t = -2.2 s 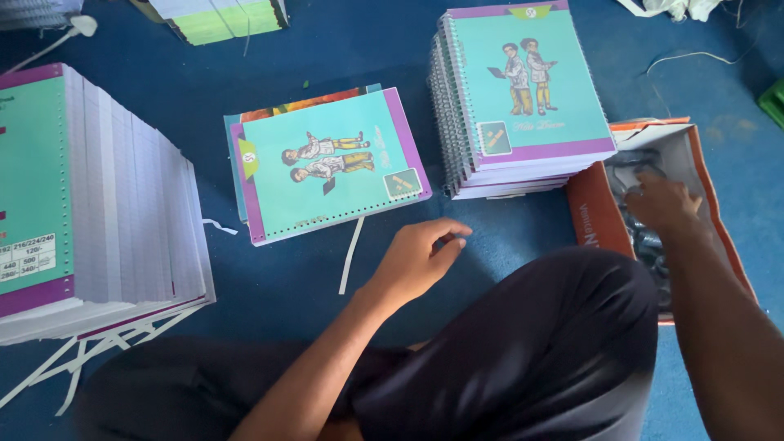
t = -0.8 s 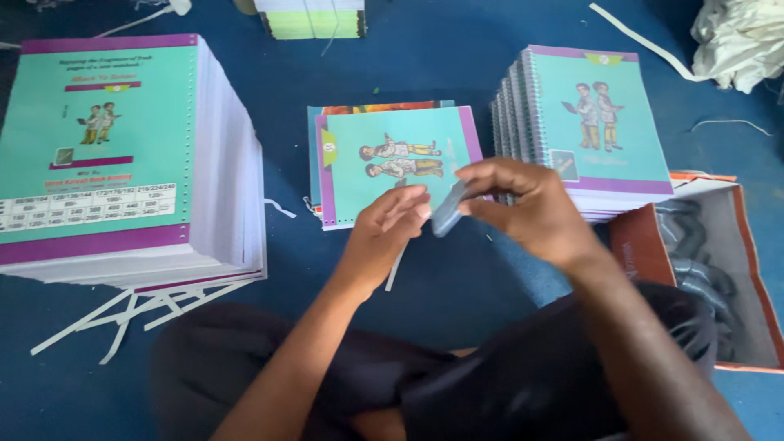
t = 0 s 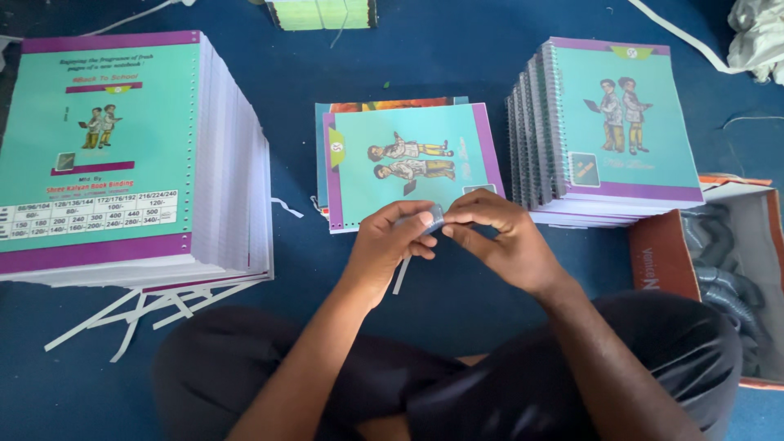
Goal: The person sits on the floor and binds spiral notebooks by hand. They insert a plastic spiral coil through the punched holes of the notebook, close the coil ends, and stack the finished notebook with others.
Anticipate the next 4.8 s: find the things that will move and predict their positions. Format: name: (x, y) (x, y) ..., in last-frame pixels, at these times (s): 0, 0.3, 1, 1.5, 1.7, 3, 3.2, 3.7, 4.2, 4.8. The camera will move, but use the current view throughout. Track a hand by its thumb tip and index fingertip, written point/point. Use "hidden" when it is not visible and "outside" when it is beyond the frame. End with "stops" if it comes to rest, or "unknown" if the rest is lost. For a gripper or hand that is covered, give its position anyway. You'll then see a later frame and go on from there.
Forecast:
clear plastic spiral coil: (424, 220) (419, 221) (432, 223) (423, 239) (411, 238) (315, 191) (360, 208) (425, 213) (437, 209) (445, 209)
left hand: (425, 216)/(436, 210) (433, 224)/(437, 211) (408, 221)/(414, 216) (417, 231)/(429, 231) (401, 216)/(408, 226) (288, 168)/(296, 181) (347, 182)/(353, 191) (413, 207)/(422, 207) (438, 227)/(436, 208) (443, 236)/(444, 219)
right hand: (447, 235)/(442, 222) (447, 234)/(443, 226) (508, 190)/(505, 203) (513, 180)/(511, 195) (501, 186)/(498, 202) (685, 134)/(685, 145) (613, 138)/(612, 153) (511, 166)/(504, 168) (452, 219)/(444, 205) (458, 216)/(449, 197)

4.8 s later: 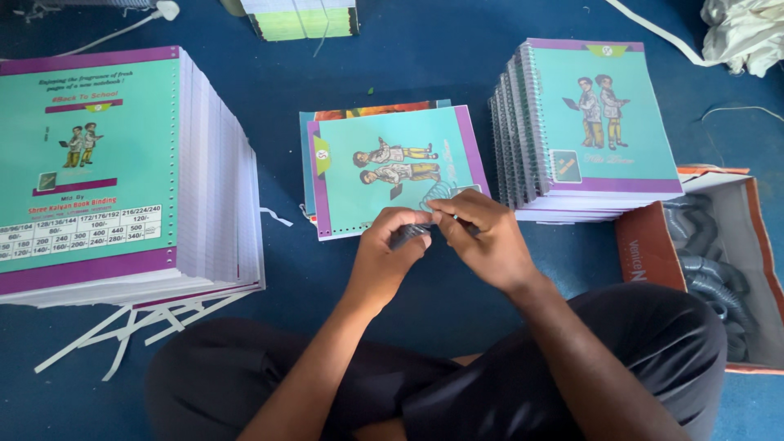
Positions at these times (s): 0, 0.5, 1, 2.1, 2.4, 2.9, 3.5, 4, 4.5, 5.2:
clear plastic spiral coil: (428, 213) (431, 208) (434, 209) (432, 205) (429, 207) (432, 179) (420, 206) (417, 210) (427, 219) (435, 201)
left hand: (427, 240)/(428, 223) (424, 235)/(416, 208) (397, 239)/(412, 239) (411, 229)/(423, 228) (403, 211)/(411, 226) (336, 190)/(348, 206) (407, 216)/(421, 222) (424, 236)/(421, 222) (443, 250)/(431, 204) (387, 219)/(393, 215)
right hand: (440, 220)/(431, 202) (448, 208)/(444, 209) (491, 180)/(482, 184) (456, 194)/(448, 198) (463, 189)/(454, 193) (544, 145)/(536, 148) (451, 195)/(446, 187) (429, 225)/(424, 207) (442, 208)/(442, 203) (510, 165)/(502, 173)

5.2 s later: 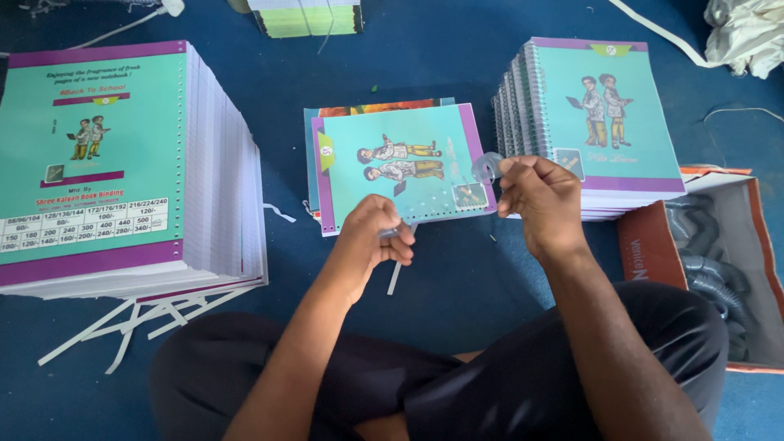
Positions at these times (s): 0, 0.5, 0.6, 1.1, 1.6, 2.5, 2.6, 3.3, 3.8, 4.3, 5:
clear plastic spiral coil: (439, 198) (432, 203) (434, 200) (442, 157) (444, 148) (451, 189) (445, 192) (437, 197) (433, 199) (444, 193) (444, 179)
left hand: (390, 216)/(397, 212) (385, 224)/(404, 222) (388, 220)/(401, 216) (302, 173)/(312, 190) (231, 171)/(243, 182) (420, 218)/(428, 225) (419, 215)/(427, 223) (432, 229)/(434, 215) (430, 223)/(406, 215) (418, 221)/(427, 216) (378, 203)/(390, 207)
right hand: (513, 163)/(505, 171) (500, 168)/(492, 175) (497, 171)/(488, 177) (588, 131)/(574, 132) (650, 114)/(641, 119) (484, 168)/(475, 164) (482, 173)/(474, 161) (443, 217)/(438, 198) (442, 218)/(443, 213) (453, 206)/(457, 205) (507, 171)/(498, 178)

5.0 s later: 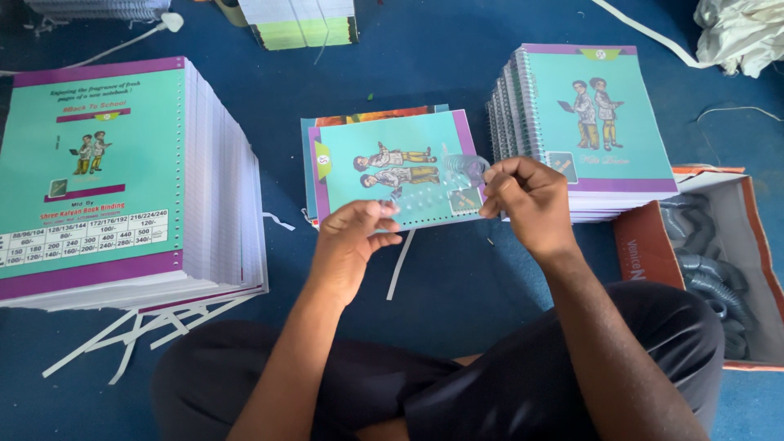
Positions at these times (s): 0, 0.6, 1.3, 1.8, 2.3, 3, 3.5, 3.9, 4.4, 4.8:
clear plastic spiral coil: (435, 184) (437, 155) (467, 141) (483, 154) (483, 153) (445, 175) (412, 208) (409, 213) (385, 227) (358, 253)
left hand: (371, 208)/(383, 212) (273, 182)/(283, 188) (213, 178)/(223, 184) (204, 182)/(213, 183) (204, 181)/(216, 181) (373, 203)/(382, 209) (414, 195)/(420, 201) (390, 227)/(403, 208) (370, 256)/(364, 235) (342, 279)/(346, 241)
right hand: (498, 174)/(489, 181) (562, 139)/(549, 143) (710, 119)/(694, 125) (762, 145)/(754, 156) (756, 145)/(746, 153) (497, 168)/(487, 172) (426, 224)/(420, 217) (434, 221)/(425, 222) (403, 242)/(401, 212) (379, 250)/(384, 246)

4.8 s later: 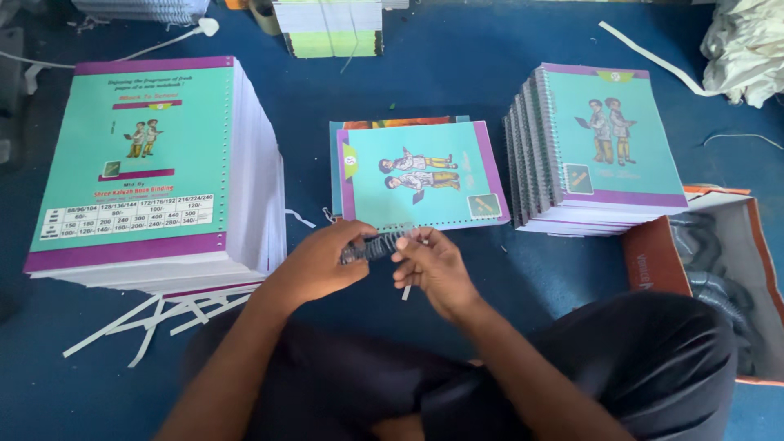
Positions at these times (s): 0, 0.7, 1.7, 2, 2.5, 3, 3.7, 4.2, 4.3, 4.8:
clear plastic spiral coil: (382, 245) (342, 245) (312, 264) (311, 265) (315, 266) stops
left hand: (368, 268)/(372, 232) (337, 235)/(340, 247) (337, 237)/(331, 228) (336, 234)/(331, 227) (338, 235)/(336, 239) (343, 226)/(349, 241) stops
right hand: (402, 243)/(405, 241) (366, 257)/(363, 250) (346, 249)/(343, 247) (347, 248)/(344, 247) (350, 247)/(347, 250) stops

